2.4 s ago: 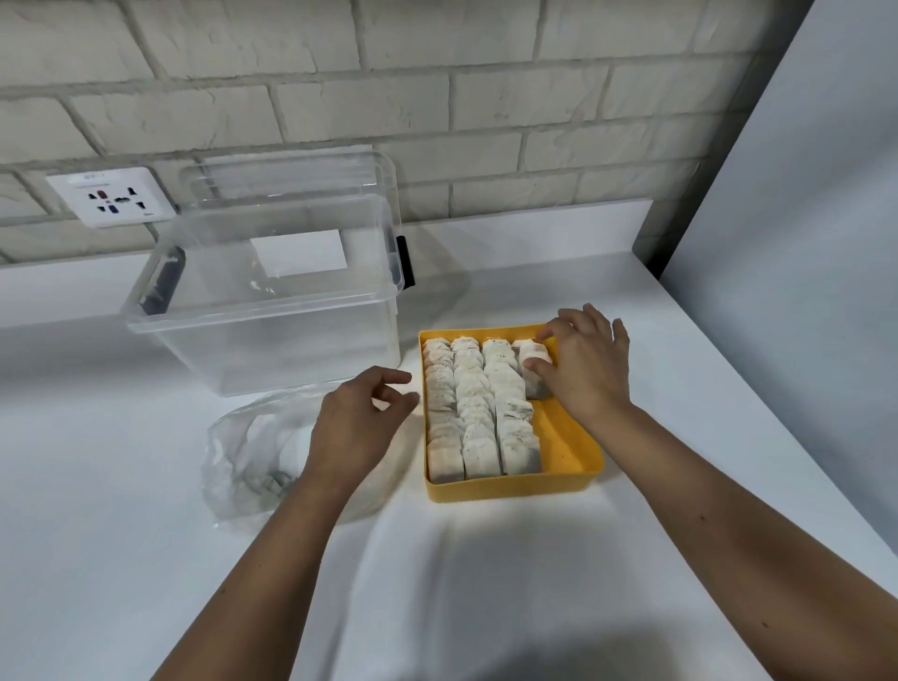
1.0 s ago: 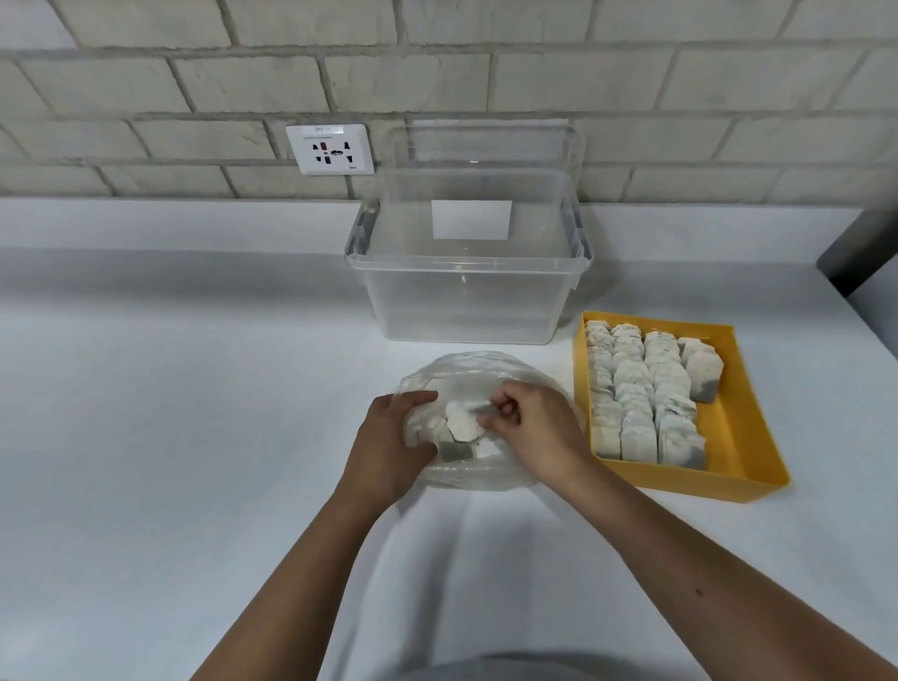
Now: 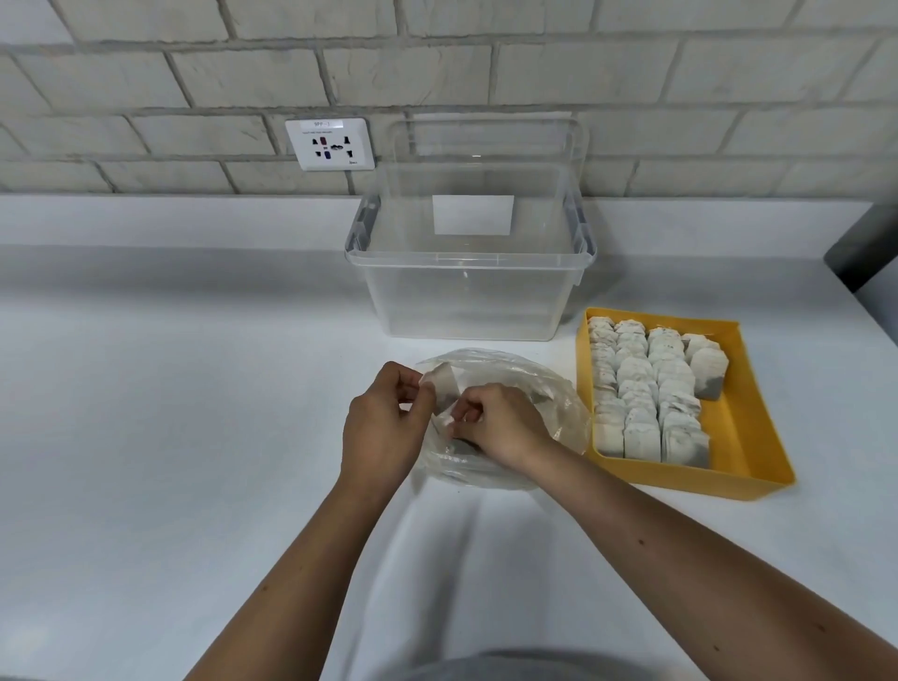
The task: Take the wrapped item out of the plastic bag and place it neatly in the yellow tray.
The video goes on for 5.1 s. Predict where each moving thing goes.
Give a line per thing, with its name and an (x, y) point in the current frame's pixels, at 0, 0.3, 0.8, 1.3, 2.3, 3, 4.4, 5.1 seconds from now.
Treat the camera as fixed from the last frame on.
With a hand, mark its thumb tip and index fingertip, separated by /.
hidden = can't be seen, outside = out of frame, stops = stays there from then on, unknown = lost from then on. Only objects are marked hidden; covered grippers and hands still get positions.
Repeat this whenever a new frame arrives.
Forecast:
white tea bag: hidden (486, 427) (467, 392) (438, 387) (435, 390) hidden hidden hidden
white tea bag: hidden hidden hidden hidden (481, 423) (436, 393) hidden hidden
white tea bag: hidden hidden hidden hidden hidden hidden (452, 394) (433, 392)
left hand: (427, 382)/(424, 388) (413, 381)/(410, 390) (442, 378)/(450, 377) (418, 380)/(421, 379) (416, 388)/(423, 389) (418, 382)/(426, 388) (435, 383)/(440, 391) (416, 387)/(421, 390)
right hand: (444, 430)/(453, 422) (488, 407)/(498, 405) (475, 383)/(481, 380) (475, 422)/(479, 416) (479, 421)/(492, 415) (454, 382)/(459, 376) (450, 370)/(454, 371) (461, 427)/(480, 415)

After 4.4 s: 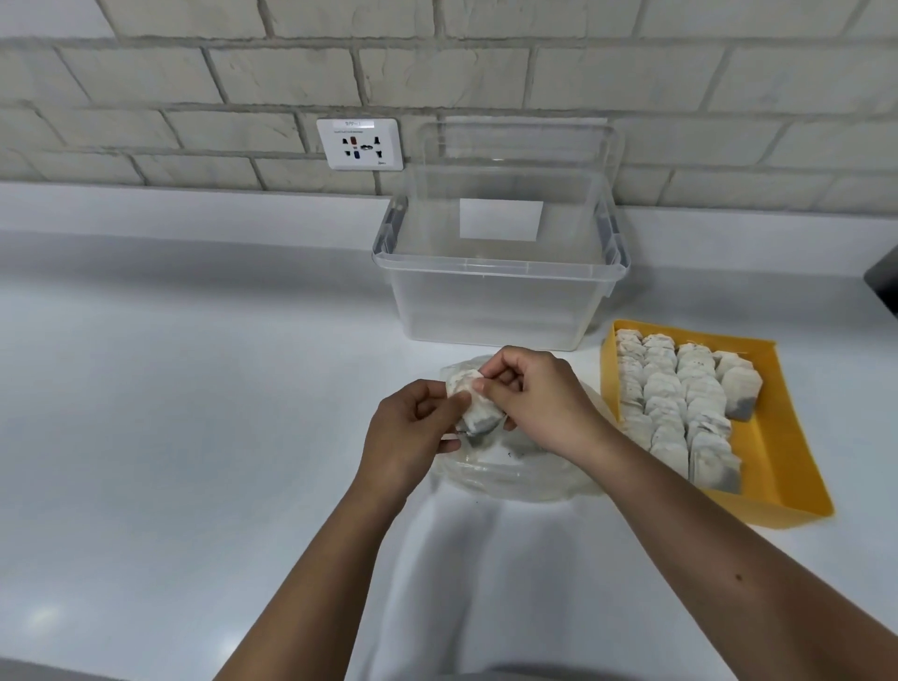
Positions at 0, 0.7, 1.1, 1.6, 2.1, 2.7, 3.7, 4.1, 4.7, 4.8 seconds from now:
white tea bag: (476, 403) (456, 400) (512, 416) (634, 444) (709, 411) (681, 413) (717, 405) (790, 394) (750, 417) (744, 413)
white tea bag: hidden (488, 431) (559, 408) (676, 455) (824, 439) (755, 409) hidden hidden hidden hidden
left hand: (459, 392)/(464, 399) (438, 394)/(443, 397) (493, 410)/(496, 416) (618, 424)/(623, 439) (695, 394)/(692, 403) (668, 398)/(661, 408) (699, 393)/(694, 401) (694, 389)/(691, 397) (683, 396)/(674, 405) (682, 396)/(672, 405)
right hand: (475, 379)/(479, 380) (482, 436)/(503, 425) (566, 415)/(561, 364) (671, 448)/(641, 403) (828, 422)/(832, 417) (752, 397)/(767, 389) (731, 398)/(744, 399) (809, 379)/(789, 359) (756, 395)/(758, 394) (754, 389)/(758, 388)

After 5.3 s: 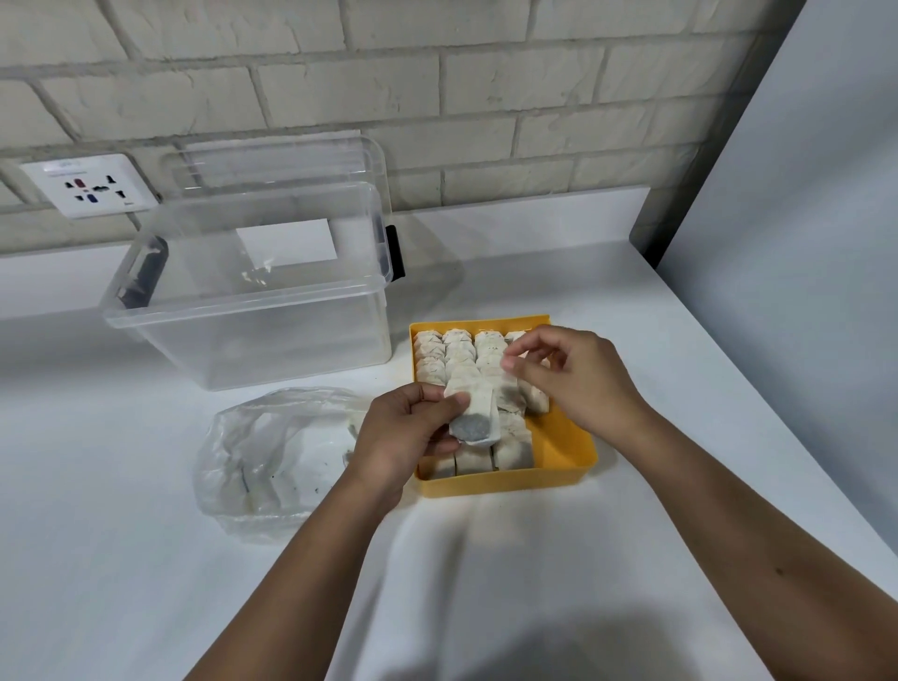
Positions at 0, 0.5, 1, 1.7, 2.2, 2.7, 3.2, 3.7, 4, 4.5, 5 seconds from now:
white tea bag: hidden hidden hidden hidden hidden hidden hidden hidden hidden (496, 412) (554, 432)
white tea bag: hidden hidden hidden (468, 404) (466, 407) (478, 403) (552, 404) (550, 425) (543, 411) hidden hidden
white tea bag: (473, 413) (487, 401) (482, 387) (547, 379) (536, 394) hidden hidden hidden hidden hidden hidden
left hand: (467, 395)/(453, 399) (478, 395)/(468, 397) (488, 413)/(466, 391) (457, 409)/(452, 380) (458, 408)/(451, 382) (472, 404)/(469, 385) (475, 392)/(465, 390) (473, 394)/(468, 392) (472, 395)/(468, 394) (485, 392)/(487, 391) (422, 398)/(410, 368)
right hand: (500, 362)/(506, 355) (492, 379)/(505, 377) (513, 357)/(522, 360) (557, 369)/(567, 372) (536, 373)/(544, 373) (481, 382)/(492, 379) (562, 404)/(570, 398) (539, 411)/(553, 409) (530, 387)/(540, 382) (487, 386)/(506, 389) (550, 408)/(556, 412)

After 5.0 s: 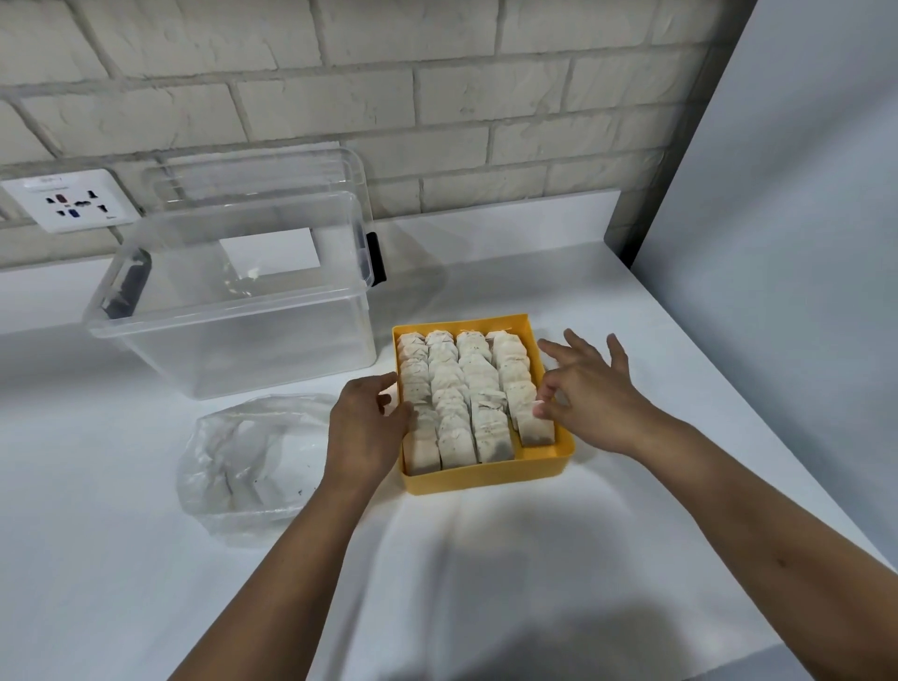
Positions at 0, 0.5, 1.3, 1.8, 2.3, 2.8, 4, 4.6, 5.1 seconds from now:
clear plastic bag: (265, 466) (265, 466) (285, 526) (271, 524) (288, 510) (293, 503) (280, 502) stops
white tea bag: hidden hidden hidden hidden hidden (288, 482) (234, 448) hidden hidden
white tea bag: hidden hidden hidden hidden hidden hidden (286, 503) (267, 458) (241, 450)
left hand: (406, 398)/(394, 369) (399, 395)/(396, 369) (236, 461)/(221, 455) (210, 446)/(268, 421) (224, 450)/(272, 393) (219, 459)/(253, 388) (233, 447)/(226, 458) (239, 439)/(248, 429) (218, 453)/(227, 437)
right hand: (529, 402)/(536, 406) (517, 391)/(523, 380) (310, 482)/(300, 475) (298, 507)/(296, 428) (305, 481)/(296, 435) (309, 487)/(298, 469) (284, 485)/(284, 472) (260, 443)/(271, 431) (299, 438)/(310, 442)

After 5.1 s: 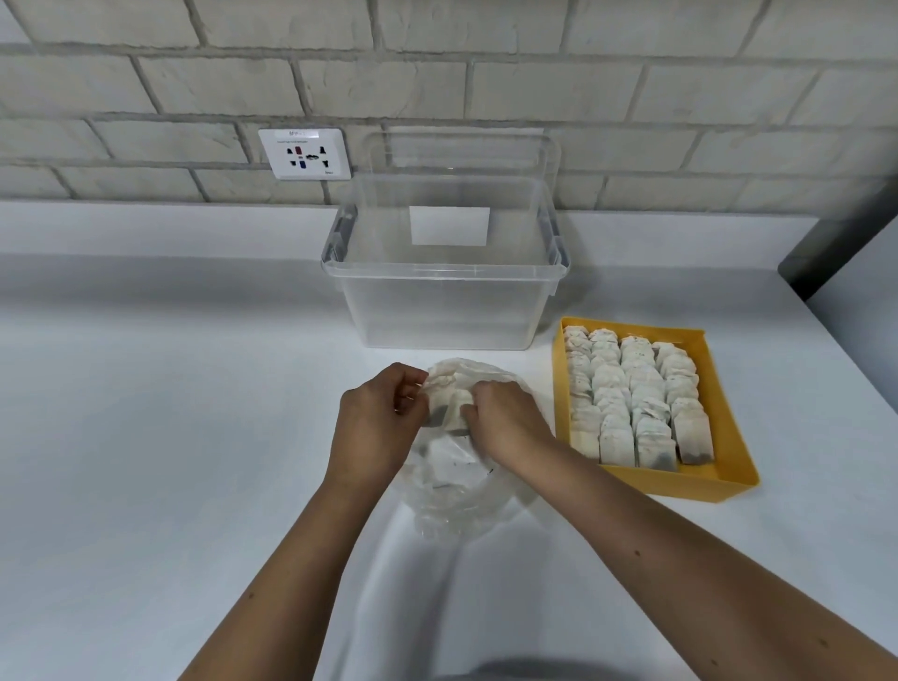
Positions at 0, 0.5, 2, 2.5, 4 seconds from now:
white tea bag: (438, 400) (436, 396) (641, 414) (708, 418) hidden
white tea bag: (460, 411) (471, 418) (716, 449) (740, 453) hidden
left hand: (418, 398)/(429, 385) (418, 394)/(425, 379) (631, 401)/(635, 398) (676, 406)/(674, 408) (676, 402)/(669, 418)
right hand: (466, 402)/(470, 407) (477, 414)/(482, 412) (692, 413)/(701, 381) (716, 400)/(729, 399) (685, 415)/(687, 397)

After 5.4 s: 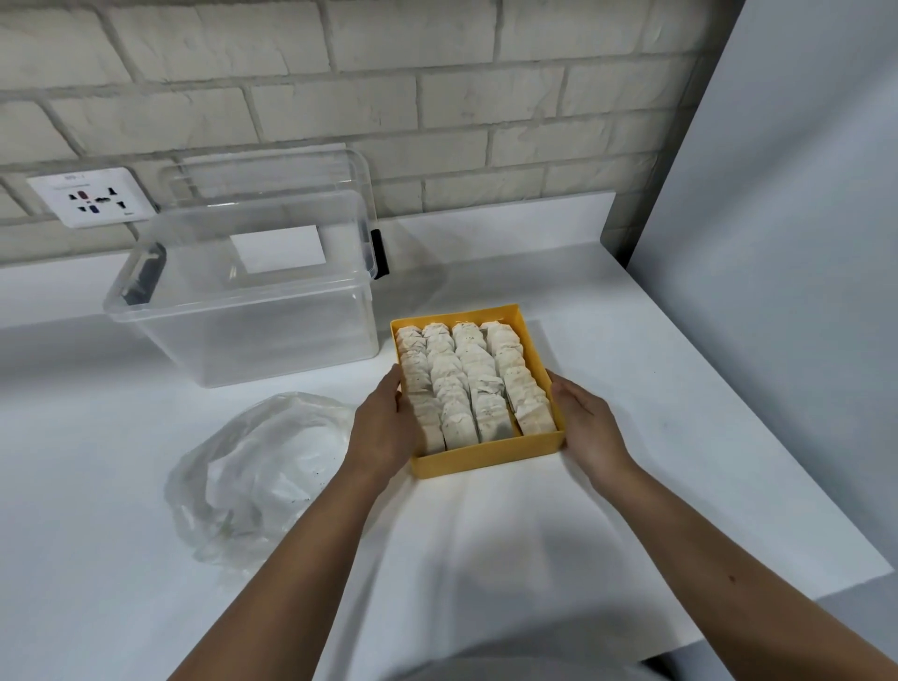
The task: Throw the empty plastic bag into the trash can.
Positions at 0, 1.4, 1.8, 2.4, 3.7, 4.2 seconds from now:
yellow tray: (476, 390) (458, 288) stops
clear plastic bag: (261, 476) (261, 476) (261, 476) (261, 476) (351, 457) (414, 485)
left hand: (398, 392)/(407, 359) (398, 295)/(403, 287) (397, 289)/(403, 283) (435, 304)/(431, 299) (273, 467)/(267, 455) (333, 505)/(331, 475)
right hand: (559, 381)/(537, 372) (523, 276)/(510, 281) (522, 273)/(509, 276) (468, 299)/(466, 277) (407, 403)/(414, 390) (490, 472)/(488, 468)

